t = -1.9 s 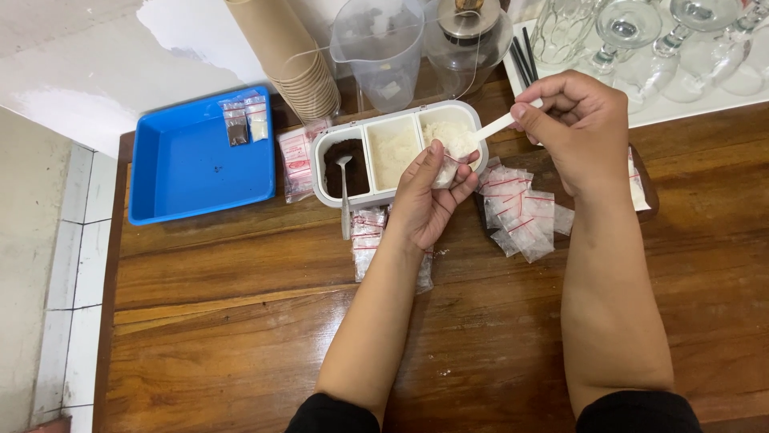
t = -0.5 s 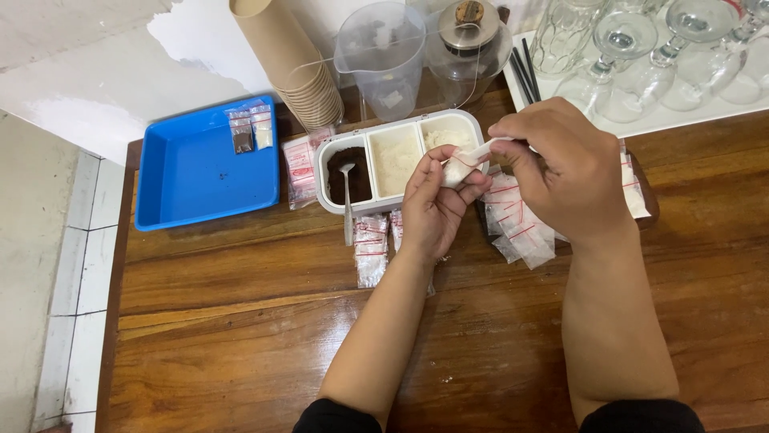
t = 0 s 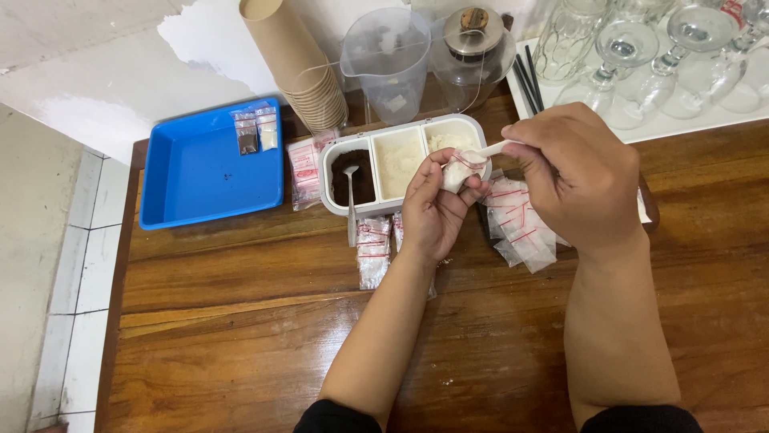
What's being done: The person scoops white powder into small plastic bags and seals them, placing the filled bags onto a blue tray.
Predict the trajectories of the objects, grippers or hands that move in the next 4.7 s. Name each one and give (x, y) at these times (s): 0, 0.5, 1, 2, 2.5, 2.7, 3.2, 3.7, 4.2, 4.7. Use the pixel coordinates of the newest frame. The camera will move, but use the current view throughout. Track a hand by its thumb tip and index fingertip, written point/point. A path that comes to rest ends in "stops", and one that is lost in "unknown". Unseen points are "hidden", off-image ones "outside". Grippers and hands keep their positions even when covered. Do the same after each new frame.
white plastic spoon: (495, 148) (500, 139) hidden hidden hidden hidden hidden (471, 177) hidden hidden
small zip bag of white powder: (457, 174) (453, 172) (411, 160) (458, 171) (472, 182) (470, 175) (438, 162) (445, 166) (448, 168) (457, 168)
left hand: (437, 163)/(453, 156) (433, 162)/(447, 155) (388, 153)/(406, 139) (438, 158)/(444, 160) (463, 162)/(470, 150) (456, 161)/(457, 150) (416, 149)/(419, 145) (429, 151)/(429, 148) (438, 155)/(436, 147) (442, 156)/(440, 155)
right hand: (512, 129)/(509, 137) (517, 123)/(524, 126) (474, 160)/(469, 165) (469, 161)/(467, 166) (486, 158)/(483, 162) (486, 158)/(483, 162) (461, 177)/(458, 173) (454, 194)/(454, 157) (449, 183)/(452, 155) (467, 151)/(467, 150)

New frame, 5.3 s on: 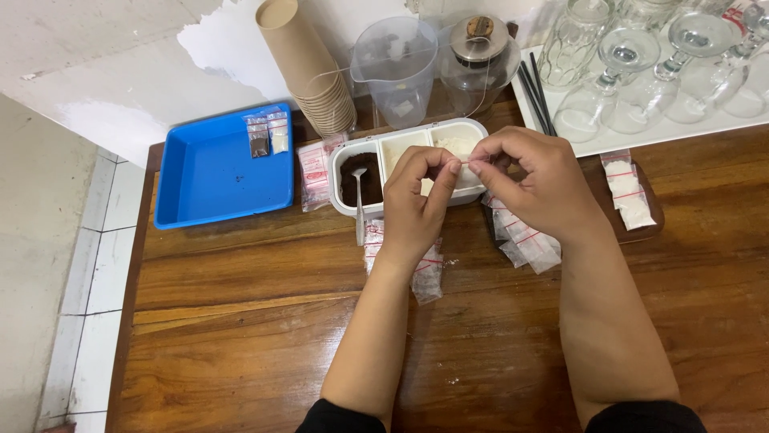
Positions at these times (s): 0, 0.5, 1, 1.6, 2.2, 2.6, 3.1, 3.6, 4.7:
small zip bag of white powder: (466, 173) (470, 178) (469, 180) (471, 178) (474, 166) (443, 195) (438, 228) (482, 276) (611, 176)
left hand: (455, 159)/(454, 165) (465, 166)/(463, 165) (466, 168)/(468, 169) (459, 164)/(459, 172) (383, 149)/(352, 131) (435, 181)/(431, 183) (412, 232)/(415, 235) (483, 296)/(482, 296) (622, 165)/(621, 169)
right hand: (474, 164)/(471, 164) (476, 163)/(478, 169) (472, 164)/(477, 172) (480, 163)/(480, 169) (491, 151)/(491, 157) (452, 175)/(450, 174) (451, 219)/(450, 230) (494, 294)/(500, 295) (670, 202)/(677, 192)

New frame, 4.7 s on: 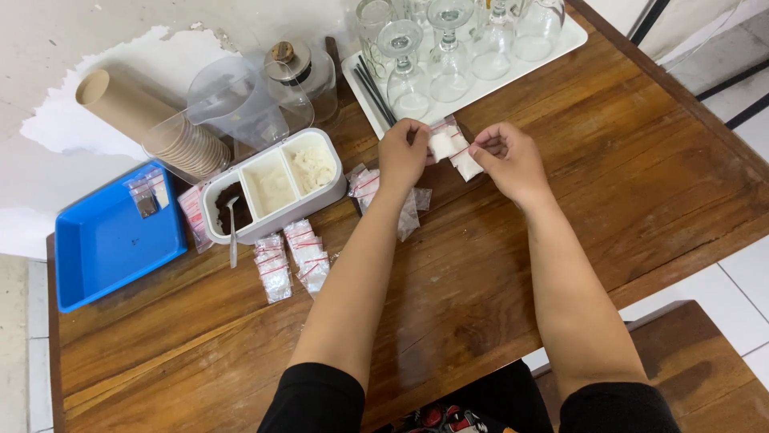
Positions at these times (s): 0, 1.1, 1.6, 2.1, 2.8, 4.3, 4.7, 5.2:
left hand: (429, 132)/(434, 135) (414, 140)/(412, 140) (418, 130)/(429, 100) (388, 232)/(397, 218) (273, 300)/(266, 283) (282, 290)/(265, 275) (283, 291)/(271, 276) (285, 291)/(278, 277)
right hand: (475, 150)/(479, 141) (480, 158)/(484, 152) (484, 145)/(485, 149) (441, 181)/(436, 171) (315, 291)/(308, 277) (281, 286)/(275, 283) (280, 286)/(279, 286) (295, 288)/(291, 289)

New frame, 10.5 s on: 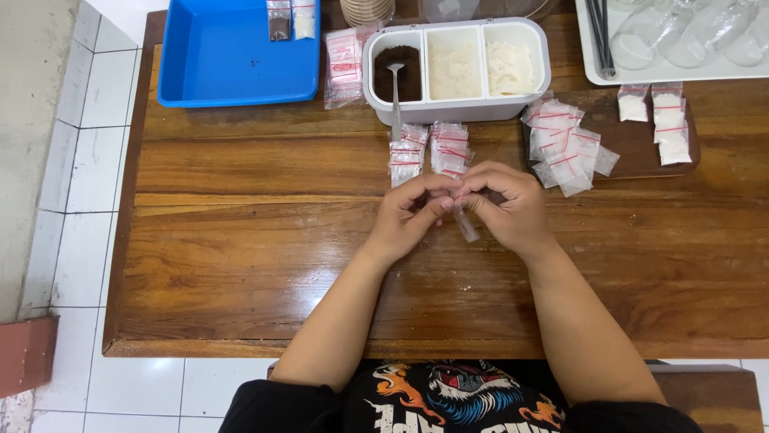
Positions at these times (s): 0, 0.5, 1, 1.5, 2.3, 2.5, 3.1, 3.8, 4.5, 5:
small empty clear zip bag: (464, 220) (463, 227) (465, 237) (455, 213) (458, 205) (458, 205) (455, 207) (443, 200) (441, 211) (448, 210)
left hand: (454, 200)/(461, 186) (447, 208)/(447, 212) (451, 211)/(450, 216) (450, 198)/(466, 203) (455, 202)/(468, 196) (455, 204)/(467, 201) (451, 195)/(464, 195) (441, 184)/(456, 185) (438, 185)/(460, 192) (445, 188)/(465, 191)
right hand: (452, 194)/(458, 197) (454, 210)/(457, 216) (456, 222)/(461, 202) (451, 206)/(458, 194) (454, 200)/(452, 191) (456, 200)/(453, 191) (457, 198)/(453, 192) (451, 199)/(455, 184) (454, 196)/(449, 191) (446, 207)/(448, 198)

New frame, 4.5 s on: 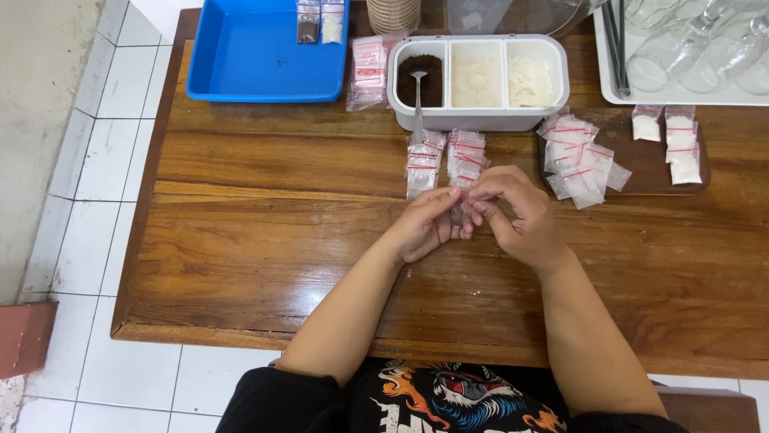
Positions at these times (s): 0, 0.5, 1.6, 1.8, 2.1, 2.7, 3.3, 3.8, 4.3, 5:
small empty clear zip bag: (459, 213) (466, 213) (467, 212) (466, 212) (468, 209) (444, 197) (428, 176) (437, 133) (437, 111) (442, 112)
metal spoon: (418, 106) (418, 106) (418, 106) (418, 106) (418, 106) (418, 106) (455, 82) (530, 55) (506, 84) (543, 64)
left hand: (456, 189)/(478, 197) (464, 191)/(483, 196) (469, 196)/(478, 198) (470, 196)/(479, 202) (472, 199)/(482, 202) (439, 178)/(461, 184) (425, 154)/(450, 155) (433, 106)/(459, 107) (429, 82)/(458, 88) (433, 84)/(465, 93)
right hand: (474, 199)/(470, 193) (466, 210)/(468, 200) (472, 208)/(475, 202) (472, 206)/(476, 194) (473, 206)/(472, 193) (438, 136)/(425, 110) (457, 110)/(468, 110) (572, 45)/(551, 49) (526, 65)/(509, 84) (589, 47)/(570, 57)

